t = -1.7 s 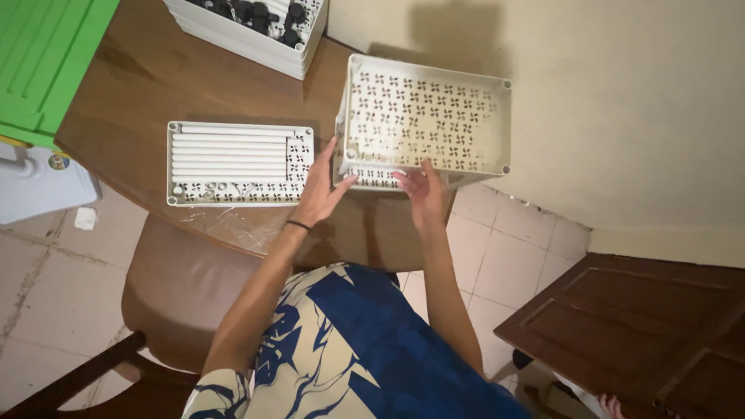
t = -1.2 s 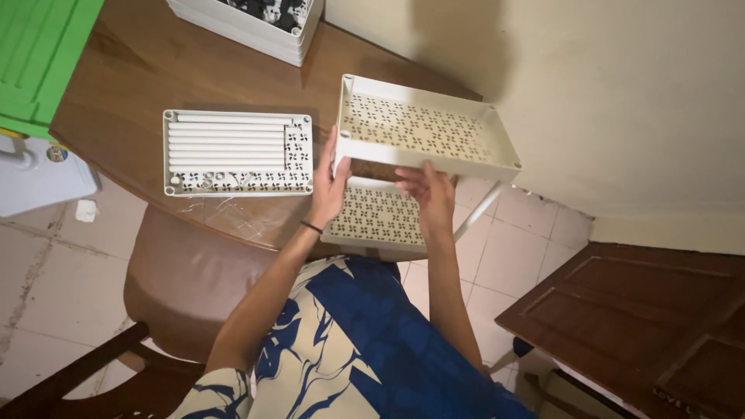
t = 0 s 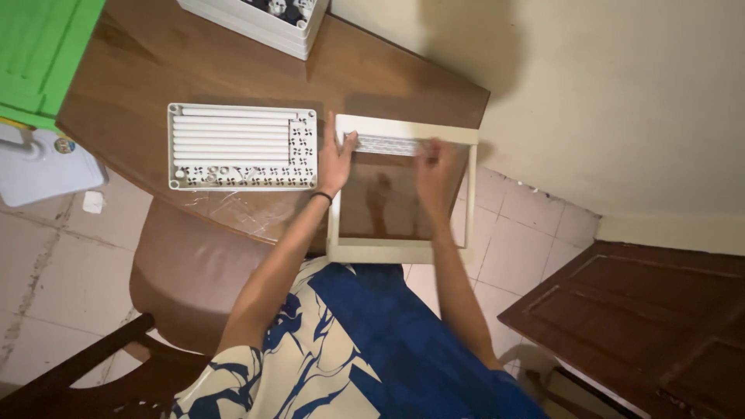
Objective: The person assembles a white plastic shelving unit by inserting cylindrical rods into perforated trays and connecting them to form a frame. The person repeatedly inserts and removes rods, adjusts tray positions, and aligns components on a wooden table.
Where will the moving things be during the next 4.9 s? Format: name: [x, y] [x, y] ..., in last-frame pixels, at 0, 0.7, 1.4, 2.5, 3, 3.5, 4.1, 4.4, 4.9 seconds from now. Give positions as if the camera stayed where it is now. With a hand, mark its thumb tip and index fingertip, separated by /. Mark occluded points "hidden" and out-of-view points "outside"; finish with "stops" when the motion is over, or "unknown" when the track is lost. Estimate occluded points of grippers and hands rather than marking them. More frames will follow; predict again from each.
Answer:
empty white perforated tray: [405, 135] [411, 136] [454, 115] [396, 104] [391, 106] [389, 104] [430, 120] [436, 118] [420, 125]
white perforated tray with four upright rods: [398, 247] [390, 249] [417, 234] [423, 226] [420, 225] [421, 224] [436, 247] [441, 254] [428, 261]
left hand: [353, 135]/[329, 113] [362, 129]/[335, 105] [458, 161]/[472, 109] [414, 130]/[430, 107] [418, 129]/[429, 106] [418, 131]/[421, 119] [410, 151]/[412, 137] [402, 141]/[395, 112] [373, 127]/[384, 102]
right hand: [420, 154]/[430, 145] [473, 152]/[473, 159] [479, 159]/[473, 163] [428, 139]/[458, 106] [431, 140]/[455, 104] [441, 147]/[451, 114] [486, 161]/[499, 134] [483, 165]/[489, 143] [467, 158]/[475, 138]

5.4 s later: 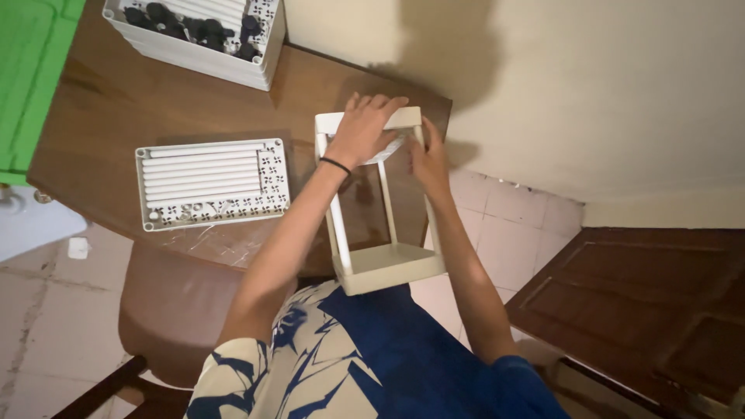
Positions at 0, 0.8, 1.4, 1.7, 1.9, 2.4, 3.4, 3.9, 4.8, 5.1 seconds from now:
empty white perforated tray: [370, 126] [368, 126] [363, 121] [362, 125] [360, 124] [359, 124] [365, 128] [377, 133] [353, 142] [346, 145]
white perforated tray with four upright rods: [389, 265] [386, 263] [383, 261] [378, 263] [377, 263] [379, 263] [376, 268] [373, 256] [360, 255] [357, 259]
left hand: [392, 134]/[402, 99] [390, 132]/[401, 98] [389, 127]/[406, 99] [386, 130]/[405, 101] [389, 131]/[402, 102] [391, 129]/[402, 101] [395, 132]/[390, 105] [320, 136]/[323, 109] [303, 163]/[292, 130] [357, 152]/[356, 119]
right hand: [410, 137]/[420, 118] [401, 129]/[417, 113] [399, 127]/[409, 108] [396, 127]/[406, 111] [396, 126]/[404, 114] [396, 125]/[403, 112] [404, 192]/[407, 189] [438, 196]/[442, 194] [414, 187]/[424, 171] [408, 174]/[419, 160]

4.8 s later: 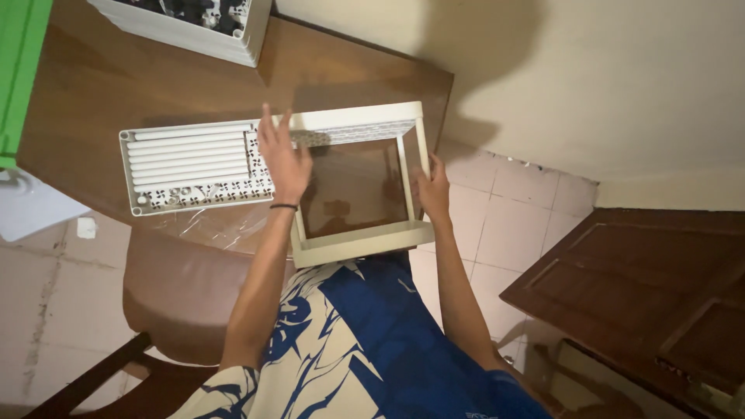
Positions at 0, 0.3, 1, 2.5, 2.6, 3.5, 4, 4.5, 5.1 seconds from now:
empty white perforated tray: [353, 125] [346, 127] [342, 134] [343, 132] [342, 132] [342, 126] [377, 111] [366, 114] [368, 112]
white perforated tray with four upright rods: [362, 242] [359, 246] [366, 249] [367, 250] [367, 250] [370, 252] [388, 255] [372, 257] [372, 259]
left hand: [301, 148]/[288, 113] [357, 135]/[355, 100] [390, 140]/[403, 112] [390, 134]/[406, 113] [390, 134]/[406, 112] [396, 133]/[399, 109] [355, 123]/[352, 93] [289, 116]/[298, 83] [397, 122]/[410, 82]
right hand: [418, 170]/[428, 154] [411, 157]/[423, 142] [409, 129]/[413, 122] [408, 131]/[418, 121] [409, 130]/[418, 121] [414, 179]/[411, 178] [448, 150]/[447, 144] [409, 156]/[424, 135] [407, 118]/[421, 100]

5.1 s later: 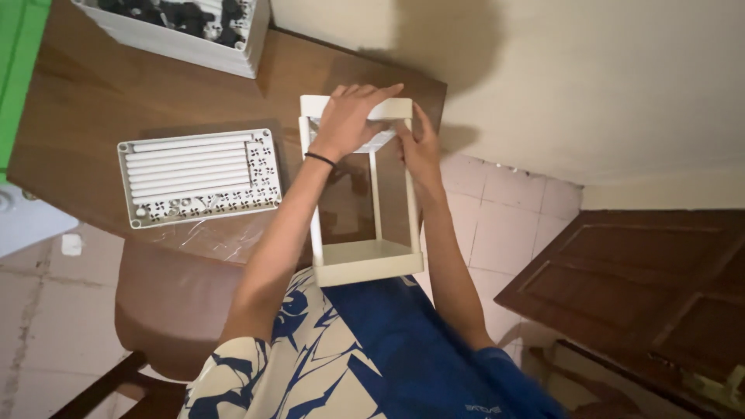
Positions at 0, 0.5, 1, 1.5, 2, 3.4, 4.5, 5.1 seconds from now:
empty white perforated tray: [359, 116] [358, 113] [358, 110] [355, 110] [358, 119] [425, 55] [337, 129] [240, 132]
white perforated tray with four upright rods: [367, 261] [369, 257] [368, 257] [368, 260] [365, 264] [355, 216] hidden [333, 100]
left hand: [388, 125]/[400, 87] [387, 119]/[401, 92] [383, 119]/[403, 90] [380, 115]/[399, 87] [374, 129]/[387, 82] [330, 199]/[322, 189] [261, 115]/[292, 99] [212, 194]/[225, 173]
right hand: [397, 122]/[410, 104] [401, 110]/[406, 103] [396, 114]/[401, 99] [397, 114]/[404, 98] [422, 128]/[405, 128] [452, 88]/[464, 70] [440, 155]/[454, 167] [358, 205]/[366, 176]

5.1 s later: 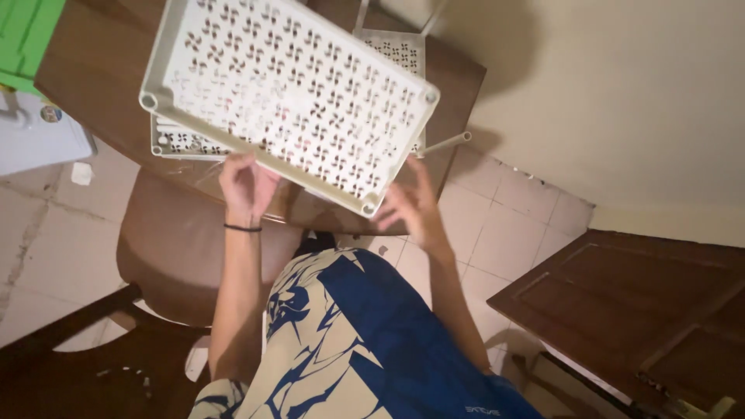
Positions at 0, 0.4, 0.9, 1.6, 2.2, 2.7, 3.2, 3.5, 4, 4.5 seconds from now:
empty white perforated tray: [289, 93] [312, 172] [339, 174] [298, 158] [291, 136] [296, 148] [296, 148] [296, 148] hidden hidden
white tray of loose rods and connectors: [189, 140] [189, 140] [189, 140] [189, 140] [189, 140] [223, 45] [216, 31] [214, 41] [279, 134] [288, 141]
left hand: [247, 155]/[262, 135] [261, 202]/[262, 185] [296, 203]/[286, 194] [261, 196]/[235, 195] [256, 175]/[230, 170] [190, 102]/[178, 104] [194, 103]/[199, 99] [192, 122]/[194, 115] [235, 174]/[238, 170] [247, 180]/[247, 174]
right hand: [395, 186]/[406, 156] [373, 220]/[378, 199] [393, 197]/[394, 189] [357, 181]/[360, 164] [343, 150]/[352, 134] [320, 94]/[331, 87] [328, 78]/[329, 81] [338, 93]/[341, 87] [370, 168]/[372, 163] [374, 159]/[373, 154]

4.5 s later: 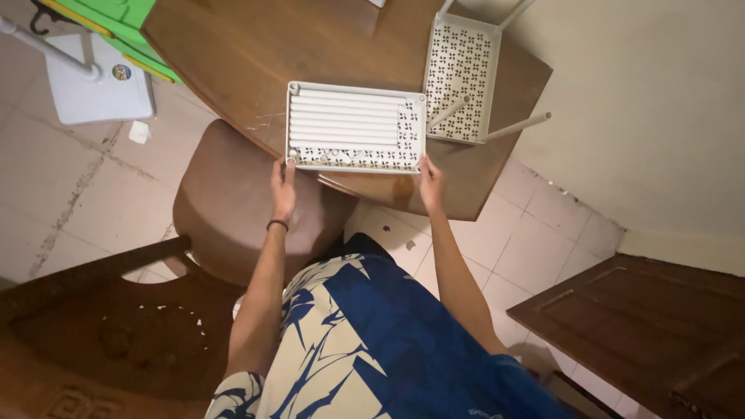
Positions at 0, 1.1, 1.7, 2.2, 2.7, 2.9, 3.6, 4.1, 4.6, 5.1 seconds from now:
white tray of loose rods and connectors: [355, 128] [357, 130] [358, 128] [357, 129] [360, 128] [359, 129] [354, 137] [339, 121] [320, 105] [303, 70]
left hand: [291, 162]/[290, 156] [296, 157]/[292, 150] [297, 155]/[292, 146] [296, 160]/[291, 150] [288, 154]/[290, 149] [290, 156]/[292, 149] [281, 161]/[285, 162] [348, 175]/[310, 167] [355, 158]/[322, 150] [338, 131]/[303, 121]
right hand: [422, 154]/[421, 149] [420, 159]/[420, 152] [422, 157]/[420, 153] [422, 158]/[423, 153] [422, 161]/[421, 157] [424, 160]/[423, 156] [422, 169]/[415, 170] [404, 167]/[394, 163] [422, 200]/[404, 198] [451, 215]/[440, 211]

